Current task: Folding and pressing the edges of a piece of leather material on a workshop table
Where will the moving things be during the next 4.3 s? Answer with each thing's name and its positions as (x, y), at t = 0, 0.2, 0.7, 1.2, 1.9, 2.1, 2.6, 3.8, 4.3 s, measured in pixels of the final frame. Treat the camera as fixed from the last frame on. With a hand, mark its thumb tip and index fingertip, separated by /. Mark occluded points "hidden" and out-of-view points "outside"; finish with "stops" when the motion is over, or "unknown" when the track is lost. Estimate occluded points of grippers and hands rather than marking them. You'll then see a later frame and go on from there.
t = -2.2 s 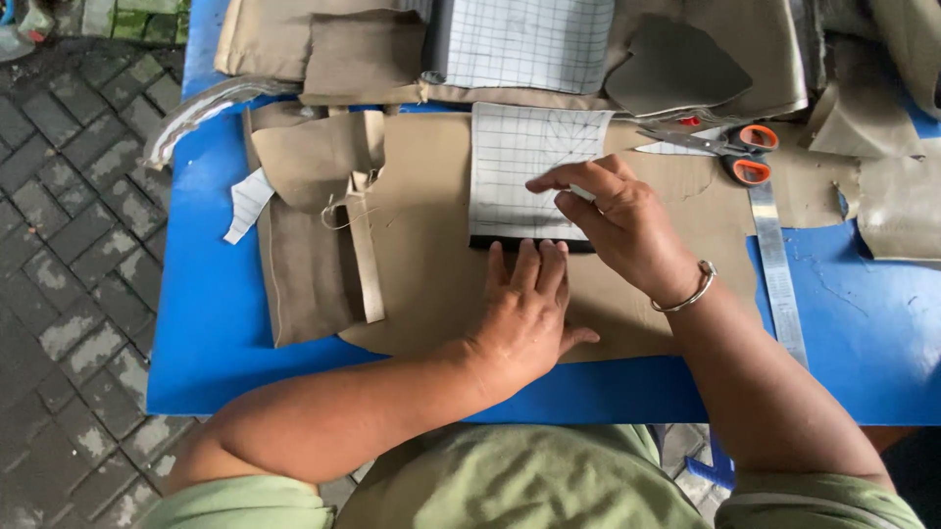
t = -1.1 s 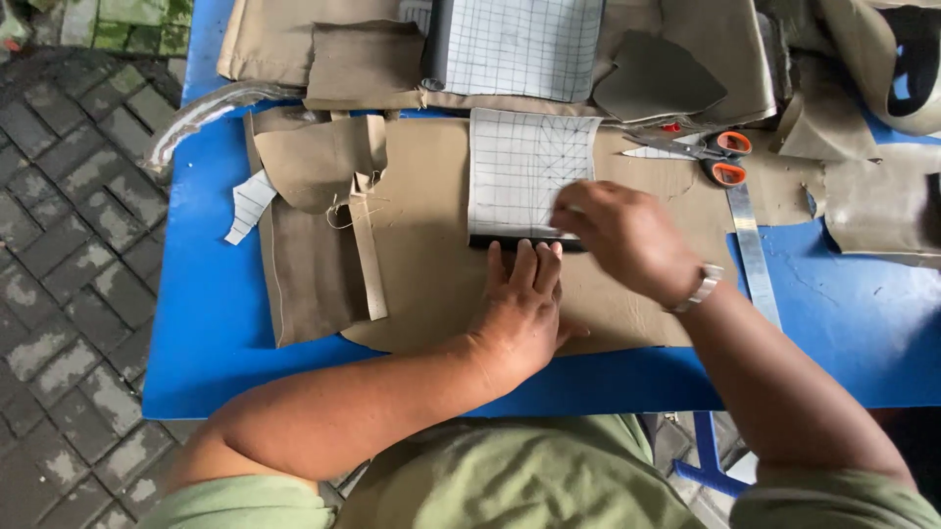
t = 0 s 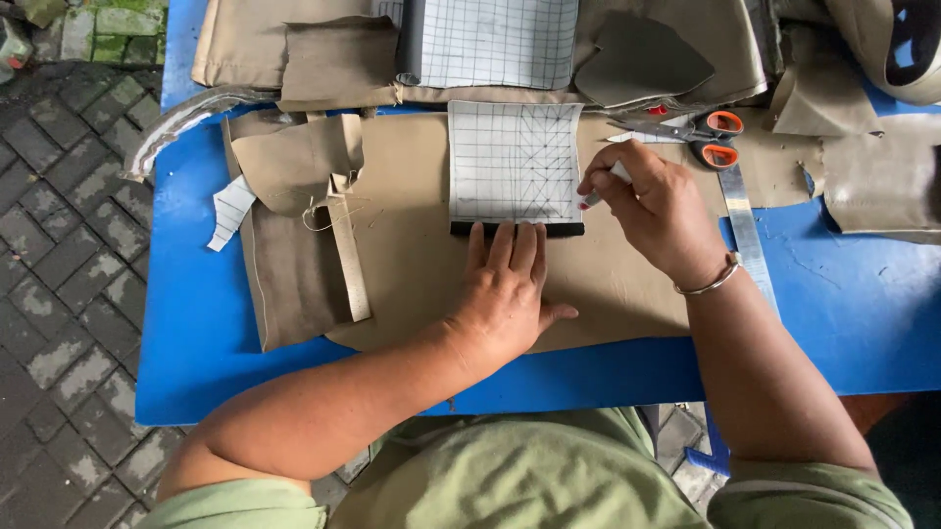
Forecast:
small white glue tube: (606, 184) (612, 177) (528, 182) (498, 191) (459, 202) (539, 194) (595, 156) (566, 188) (527, 184)
left hand: (574, 316)/(539, 230) (578, 300)/(538, 224) (559, 317)/(537, 240) (567, 316)/(537, 242) (554, 311)/(534, 256) (563, 315)/(534, 239) (571, 308)/(536, 221) (571, 313)/(538, 225) (556, 305)/(531, 247)
right hand: (589, 177)/(587, 172) (594, 171)/(593, 171) (503, 189)/(504, 175) (518, 197)/(524, 183) (443, 195)/(446, 183) (522, 192)/(522, 178) (578, 150)/(580, 147) (544, 187)/(547, 170) (464, 184)/(466, 172)

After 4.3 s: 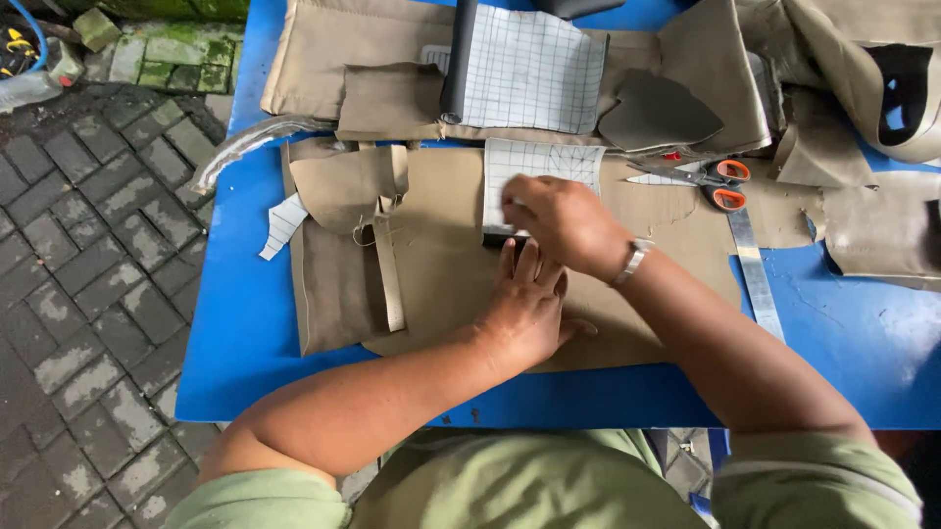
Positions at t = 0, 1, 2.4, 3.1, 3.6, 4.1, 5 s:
small white glue tube: (561, 213) (492, 202) (601, 192) (490, 212) hidden hidden (594, 193)
left hand: (579, 328)/(558, 273) (579, 312)/(561, 267) (585, 313)/(564, 233) (574, 316)/(557, 265) (588, 316)/(560, 239) (577, 312)/(557, 262) (587, 297)/(559, 228)
right hand: (503, 211)/(505, 200) (475, 201)/(474, 187) (583, 194)/(584, 185) (479, 199)/(479, 190) (577, 208)/(576, 192) (504, 195)/(503, 186) (576, 191)/(581, 182)

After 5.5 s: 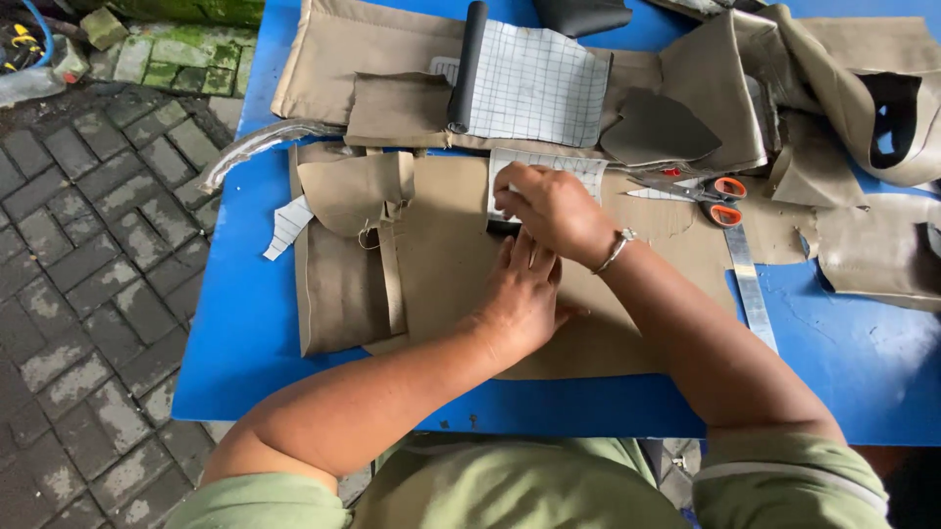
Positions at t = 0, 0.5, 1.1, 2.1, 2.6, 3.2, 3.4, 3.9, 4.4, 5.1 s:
left hand: (569, 315)/(553, 255) (583, 311)/(556, 241) (568, 308)/(551, 256) (573, 301)/(549, 254) (550, 268)/(554, 229) (532, 232)/(555, 223) (534, 236)/(552, 230) (530, 244)/(537, 250) (551, 253)/(546, 246) (566, 300)/(556, 235)
right hand: (497, 198)/(495, 186) (596, 208)/(603, 194) (496, 196)/(497, 180) (493, 189)/(493, 177) (589, 188)/(597, 179) (579, 241)/(586, 217) (582, 239)/(590, 222) (574, 251)/(585, 240) (578, 242)/(587, 239) (586, 251)/(598, 233)

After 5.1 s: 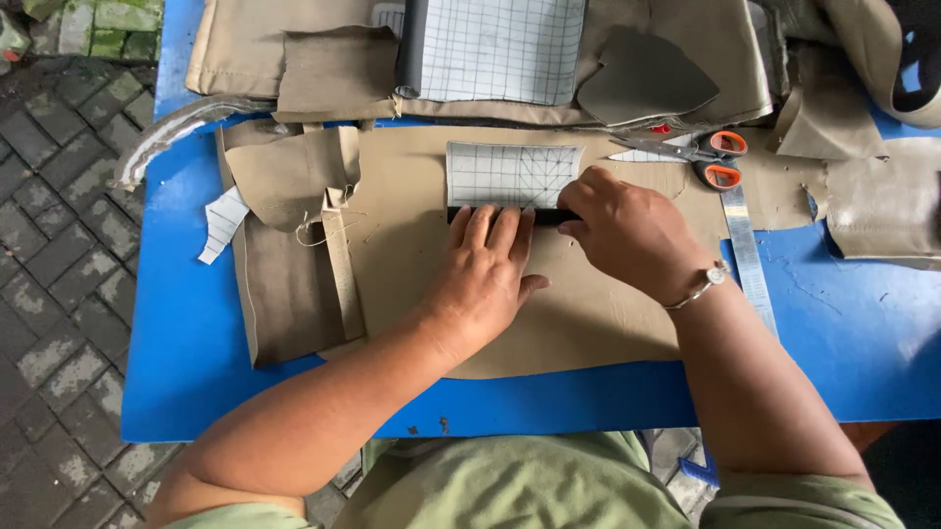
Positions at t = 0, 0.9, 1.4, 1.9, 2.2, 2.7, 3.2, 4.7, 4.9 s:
small white glue tube: hidden hidden hidden (577, 191) (560, 207) (487, 192) (582, 193) (564, 190) (598, 187)
left hand: (541, 288)/(526, 217) (509, 236)/(518, 228) (543, 310)/(533, 232) (561, 317)/(535, 240) (560, 316)/(532, 239) (554, 315)/(526, 261) (552, 317)/(531, 242) (542, 310)/(531, 238) (544, 309)/(530, 233)
right hand: (563, 230)/(577, 210) (566, 236)/(572, 226) (562, 234)/(571, 219) (558, 200)/(551, 155) (549, 198)/(552, 194) (471, 205)/(476, 196) (557, 208)/(562, 194) (543, 206)/(548, 194) (576, 195)/(587, 192)

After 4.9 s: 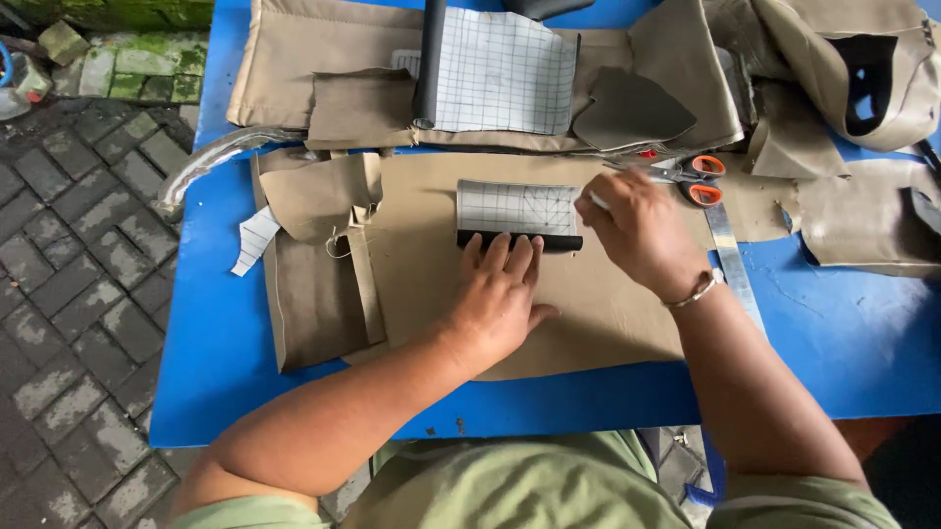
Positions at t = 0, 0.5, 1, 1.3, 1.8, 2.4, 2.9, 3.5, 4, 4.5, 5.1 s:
small white glue tube: (595, 201) hidden hidden hidden hidden hidden hidden (576, 222) (593, 207) (543, 208) (579, 201)
left hand: (550, 315)/(536, 244) (553, 298)/(533, 234) (521, 249)/(525, 246) (532, 253)/(536, 238) (531, 275)/(532, 237) (522, 254)/(531, 245) (540, 297)/(538, 240) (545, 300)/(537, 238) (542, 302)/(537, 241) (553, 313)/(537, 254) (557, 317)/(537, 252)
right hand: (577, 209)/(586, 206) (556, 247)/(562, 223) (561, 255)/(569, 241) (568, 248)/(570, 237) (561, 244)/(565, 226) (575, 256)/(569, 241) (569, 250)/(569, 242) (558, 226)/(561, 216) (572, 207)/(575, 208) (523, 210)/(525, 203) (558, 215)/(562, 206)

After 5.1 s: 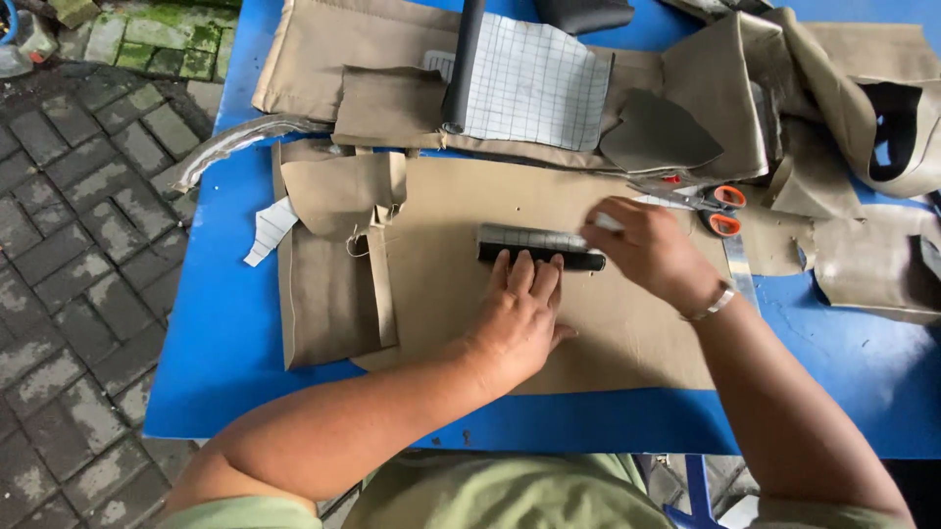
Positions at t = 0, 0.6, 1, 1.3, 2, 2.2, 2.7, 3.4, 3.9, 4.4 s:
black leather roll with white grid backing: (541, 250) (536, 250) (539, 249) (541, 246) (535, 246) (536, 243) (536, 243) (538, 238) (537, 218) (566, 241)
small white glue tube: (606, 223) (493, 221) (608, 217) (606, 219) (497, 206) (548, 207) (538, 207) (563, 230) (560, 233) (614, 209)
left hand: (570, 336)/(557, 269) (557, 332)/(550, 284) (570, 336)/(558, 262) (569, 331)/(556, 256) (555, 329)/(546, 272) (563, 325)/(552, 256) (563, 329)/(550, 255) (540, 260)/(540, 252) (527, 258)/(530, 240) (544, 272)/(541, 224)
right hand: (583, 235)/(587, 226) (474, 228)/(477, 223) (591, 228)/(593, 222) (579, 222)/(583, 213) (482, 217)/(482, 208) (533, 217)/(530, 211) (520, 217)/(525, 208) (555, 237)/(560, 226) (545, 247)/(542, 229) (594, 227)/(595, 212)

